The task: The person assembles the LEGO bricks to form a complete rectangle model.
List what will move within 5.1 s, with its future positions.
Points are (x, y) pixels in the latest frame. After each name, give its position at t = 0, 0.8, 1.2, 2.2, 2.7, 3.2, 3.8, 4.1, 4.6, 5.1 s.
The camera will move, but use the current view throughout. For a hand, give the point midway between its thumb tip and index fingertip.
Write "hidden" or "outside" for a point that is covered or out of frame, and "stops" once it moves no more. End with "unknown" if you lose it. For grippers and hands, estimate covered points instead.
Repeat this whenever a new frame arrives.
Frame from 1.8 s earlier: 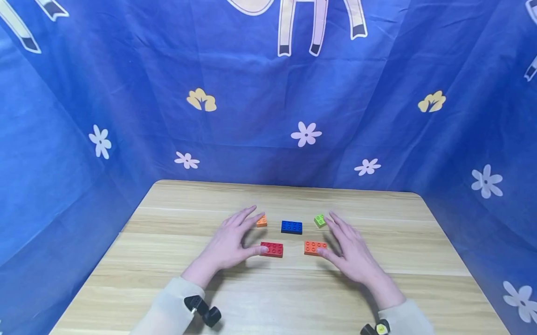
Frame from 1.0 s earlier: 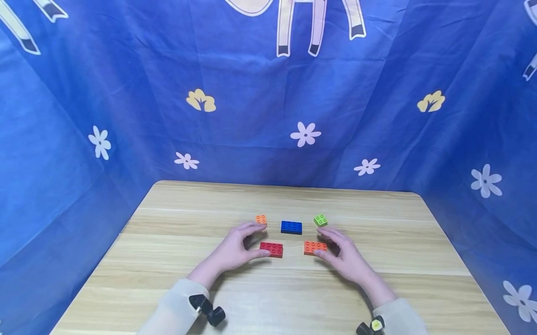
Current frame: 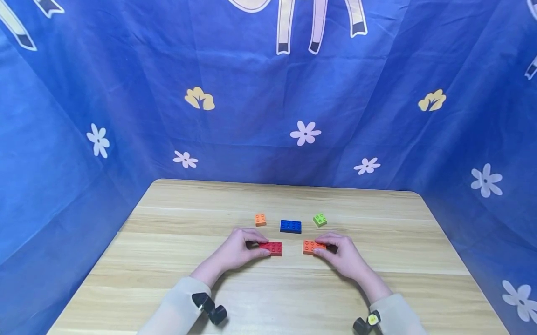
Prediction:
orange 2x4 LEGO brick: (314, 247) (306, 251) stops
blue 2x4 LEGO brick: (290, 226) (290, 226) (290, 226) (290, 226) (290, 226) (290, 226) (290, 226) (291, 226) (294, 229) (293, 240)
left hand: (256, 249) (263, 252) stops
right hand: (299, 248) (292, 253) (288, 253) (288, 252) (283, 230) (279, 226) (277, 227) (278, 226) (282, 230) (280, 241)

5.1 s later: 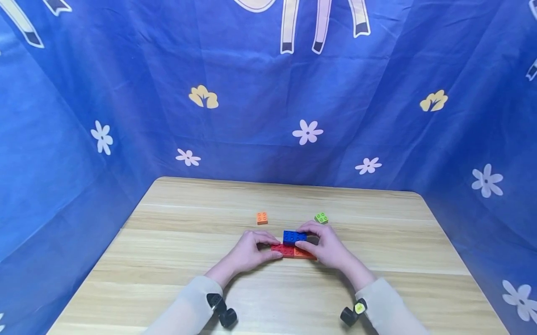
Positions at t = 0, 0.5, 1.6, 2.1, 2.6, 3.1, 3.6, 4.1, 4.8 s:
left hand: (268, 252) (268, 251) (274, 244) (277, 246) stops
right hand: (282, 239) (281, 248) (280, 250) (281, 247) (281, 249) (281, 250) (291, 240) (306, 218) (305, 221)

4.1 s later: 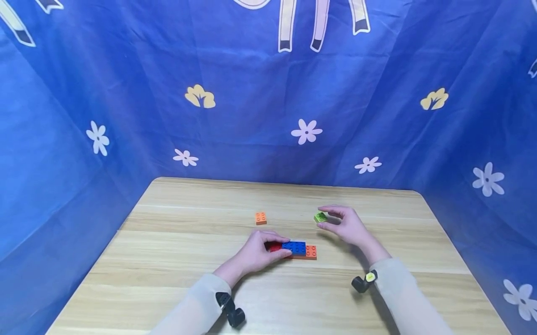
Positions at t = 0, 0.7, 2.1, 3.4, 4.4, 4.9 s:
orange 2x4 LEGO brick: (309, 253) (309, 253) (309, 253) (309, 253) (300, 259) (299, 258)
lime green 2x2 LEGO brick: (321, 218) (320, 219) (316, 236) (311, 247) stops
left hand: (277, 248) (277, 249) (277, 248) (276, 248) (276, 247) (267, 233)
right hand: (305, 219) (304, 221) (298, 238) (293, 248) stops

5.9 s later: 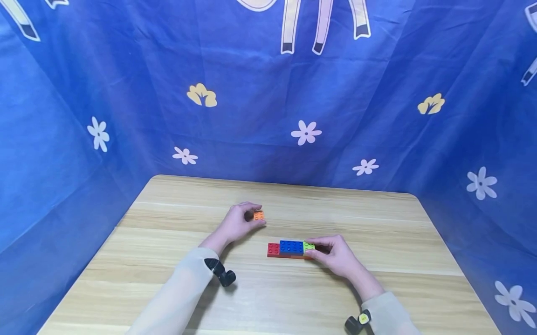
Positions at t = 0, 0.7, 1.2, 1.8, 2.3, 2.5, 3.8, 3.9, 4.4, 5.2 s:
orange 2x2 LEGO brick: (258, 216) (261, 216) (268, 224) (273, 241) (274, 244) (274, 244) (274, 246) (274, 246) (274, 247) (275, 240)
left hand: (249, 215) (250, 217) (258, 226) (263, 241) (264, 246) (265, 246) (265, 249) (265, 248) (260, 248) (261, 238)

